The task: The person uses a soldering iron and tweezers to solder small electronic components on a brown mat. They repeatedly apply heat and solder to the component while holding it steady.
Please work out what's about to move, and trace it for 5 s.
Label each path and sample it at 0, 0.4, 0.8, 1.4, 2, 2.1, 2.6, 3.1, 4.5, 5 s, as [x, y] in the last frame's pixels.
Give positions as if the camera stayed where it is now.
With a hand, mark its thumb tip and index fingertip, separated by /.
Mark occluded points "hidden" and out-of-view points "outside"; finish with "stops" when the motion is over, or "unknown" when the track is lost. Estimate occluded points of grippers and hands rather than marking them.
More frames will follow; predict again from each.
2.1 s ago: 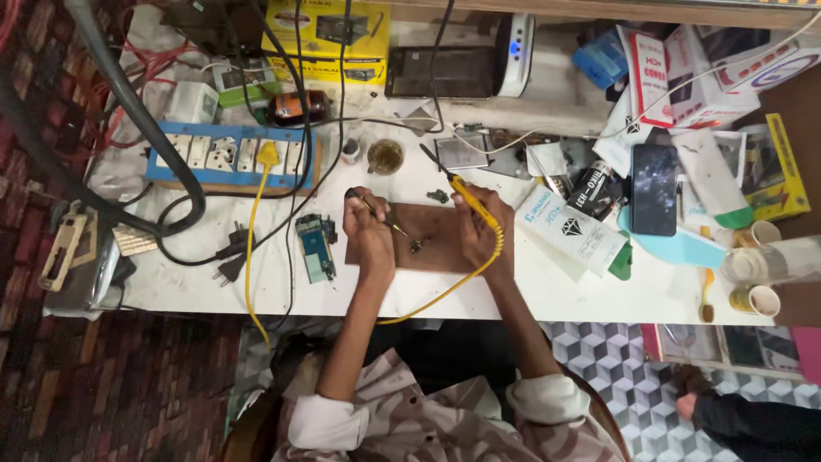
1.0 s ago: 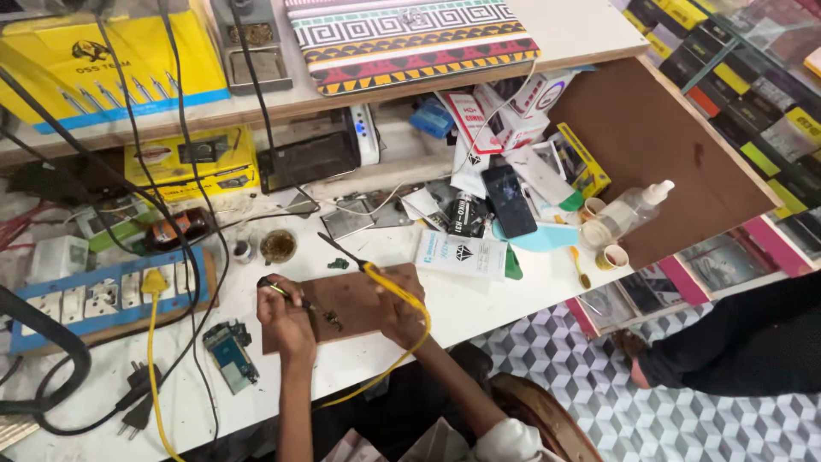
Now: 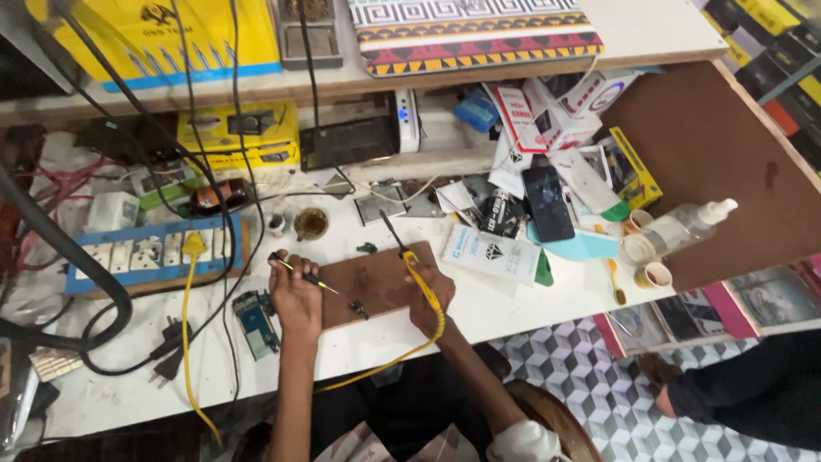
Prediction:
yellow soldering iron: [418, 275] [413, 270] [416, 276] [431, 249] [375, 224] [387, 209] [388, 208] [401, 206] [407, 206] [442, 238]
black and yellow precision screwdriver: [303, 275] [309, 270] [313, 272] [307, 268] [302, 290] [296, 288] [347, 290] [357, 281] [302, 260] [315, 260]
left hand: [273, 261]/[284, 255] [288, 257]/[286, 255] [291, 258]/[292, 251] [292, 265]/[293, 269] [275, 278]/[288, 277] [292, 284]/[303, 285] [355, 300]/[353, 281] [348, 302]/[348, 289] [299, 253]/[320, 255] [303, 250]/[325, 256]
right hand: [413, 276]/[410, 265] [407, 271]/[407, 261] [413, 279]/[415, 270] [437, 244]/[429, 240] [371, 222]/[363, 217] [390, 214]/[382, 208] [392, 209]/[385, 199] [399, 211]/[391, 201] [416, 208]/[403, 204] [466, 232]/[444, 231]

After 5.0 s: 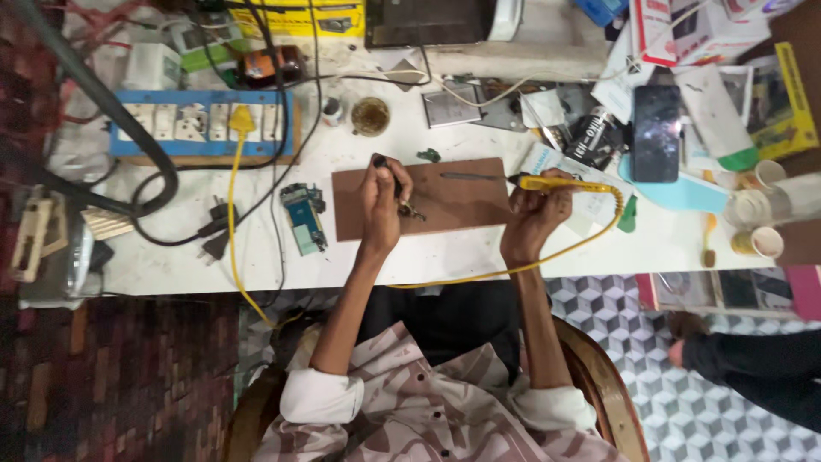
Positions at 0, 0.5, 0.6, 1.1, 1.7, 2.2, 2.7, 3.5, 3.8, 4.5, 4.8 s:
yellow soldering iron: [541, 184] [538, 186] [531, 183] [536, 186] [526, 179] [512, 173] [506, 179] [490, 184] [465, 185] [435, 190] [418, 203]
right hand: [575, 185]/[545, 175] [573, 189]/[542, 178] [567, 190]/[538, 177] [574, 178]/[541, 181] [560, 165]/[532, 174] [543, 150]/[519, 168] [534, 156]/[510, 178] [517, 162]/[496, 181] [467, 159]/[463, 180] [410, 201]/[423, 192] [405, 211]/[409, 204]

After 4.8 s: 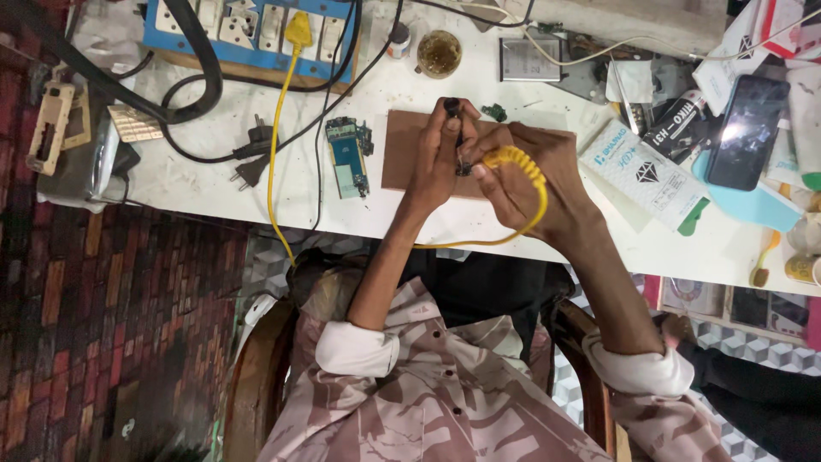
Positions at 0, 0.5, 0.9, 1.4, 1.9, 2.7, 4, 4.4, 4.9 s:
yellow soldering iron: [493, 159] [487, 134] [512, 132] [516, 130] [518, 126] [591, 152] [506, 102] [510, 100] [512, 99]
black and yellow precision screwdriver: [457, 128] [454, 125] [457, 127] [460, 129] [457, 135] [432, 123] [443, 120] stops
left hand: [455, 116]/[476, 115] [453, 113]/[473, 114] [455, 113]/[475, 113] [456, 115]/[480, 111] [459, 116]/[477, 111] [424, 108]/[444, 98] [433, 111]/[438, 108] stops
right hand: [477, 166]/[480, 158] [462, 150]/[470, 123] [483, 147]/[501, 139] [493, 140]/[512, 135] [492, 137]/[514, 136] [577, 140]/[589, 131] [500, 101]/[496, 87] [506, 104]/[501, 86] [511, 103]/[504, 86]

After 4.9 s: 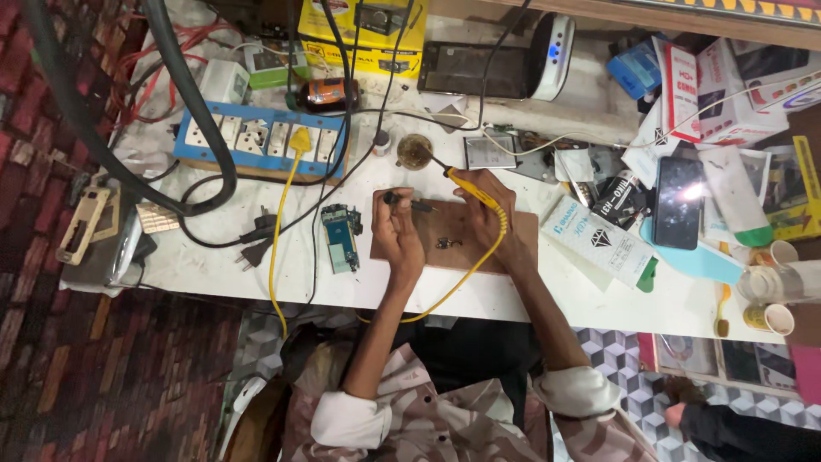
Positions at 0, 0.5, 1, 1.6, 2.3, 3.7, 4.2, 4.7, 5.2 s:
yellow soldering iron: [466, 185] [566, 249] [544, 221] [543, 231] [537, 230] [512, 226] [506, 223] [483, 235] [483, 206]
black and yellow precision screwdriver: [413, 204] [408, 216] [417, 219] [415, 213] [419, 216] [417, 221] [424, 222] stops
left hand: [403, 201]/[410, 196] [393, 205]/[405, 196] [410, 204]/[426, 196] [402, 196]/[424, 188] [409, 201]/[430, 202] [405, 207]/[428, 206] [417, 211]/[438, 210] [427, 210]/[443, 210] [427, 209]/[444, 207]
right hand: [466, 188]/[458, 176] [581, 254]/[571, 240] [560, 210]/[543, 217] [562, 217]/[540, 229] [554, 217]/[536, 229] [515, 203]/[511, 226] [499, 202]/[497, 219] [456, 240]/[471, 235] [454, 218]/[469, 209]

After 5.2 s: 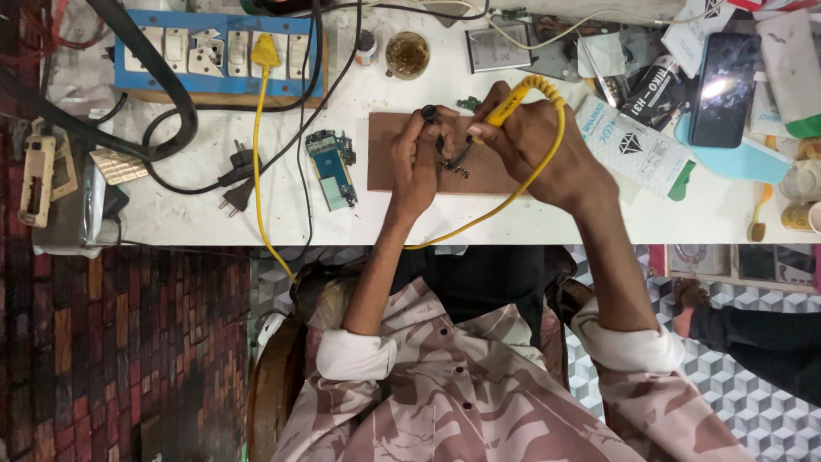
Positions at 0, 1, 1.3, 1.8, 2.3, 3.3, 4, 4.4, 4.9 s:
yellow soldering iron: [504, 109] [497, 166] [513, 158] [508, 153] [513, 164] [534, 172] [536, 93] [515, 86] [474, 94]
black and yellow precision screwdriver: [437, 136] [432, 141] [435, 138] [434, 136] [434, 140] [431, 142] [423, 139] stops
left hand: [434, 119]/[453, 115] [425, 125]/[442, 119] [429, 124]/[444, 112] [427, 121]/[444, 111] [429, 124]/[444, 118] [424, 120]/[439, 120] [406, 126]/[423, 116] [412, 119]/[425, 110] [410, 116]/[423, 109]
right hand: [468, 128]/[485, 115] [491, 177]/[485, 157] [489, 163]/[498, 158] [480, 156]/[495, 154] [487, 166]/[504, 156] [507, 161]/[515, 185] [528, 92]/[524, 73] [508, 89]/[504, 75] [475, 107]/[462, 80]

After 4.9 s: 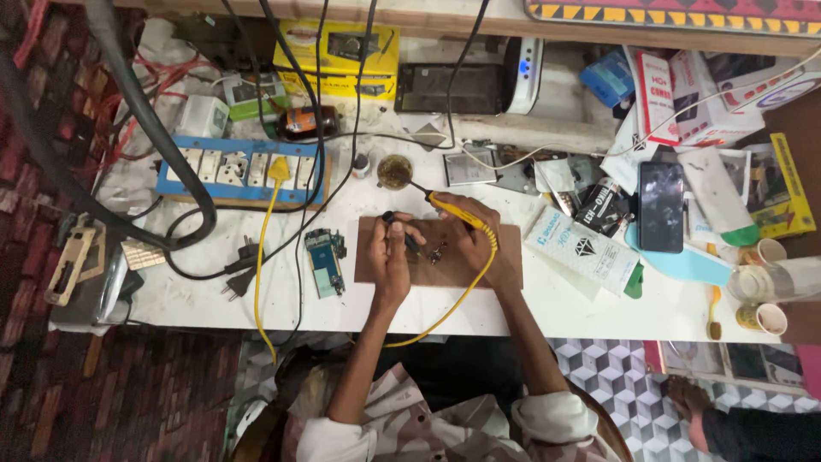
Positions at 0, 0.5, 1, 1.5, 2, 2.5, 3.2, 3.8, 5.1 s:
yellow soldering iron: [448, 208] [446, 206] [450, 204] [445, 207] [449, 212] [496, 218] [509, 225] [552, 238] [532, 233]
black and yellow precision screwdriver: [407, 237] [410, 237] [409, 239] [409, 237] [409, 236] [417, 248] [445, 266] [404, 227] [396, 207]
left hand: [397, 224]/[408, 219] [402, 223]/[414, 219] [400, 223]/[413, 219] [398, 222]/[412, 218] [399, 223]/[412, 218] [416, 250]/[427, 248] [448, 278]/[449, 253] [404, 225]/[422, 228] [392, 206]/[397, 196]
right hand: [449, 217]/[438, 198] [451, 216]/[437, 192] [451, 215]/[440, 191] [451, 220]/[437, 192] [448, 230]/[438, 192] [488, 211]/[493, 194] [508, 225]/[502, 213] [562, 233]/[549, 223] [545, 230]/[527, 228]

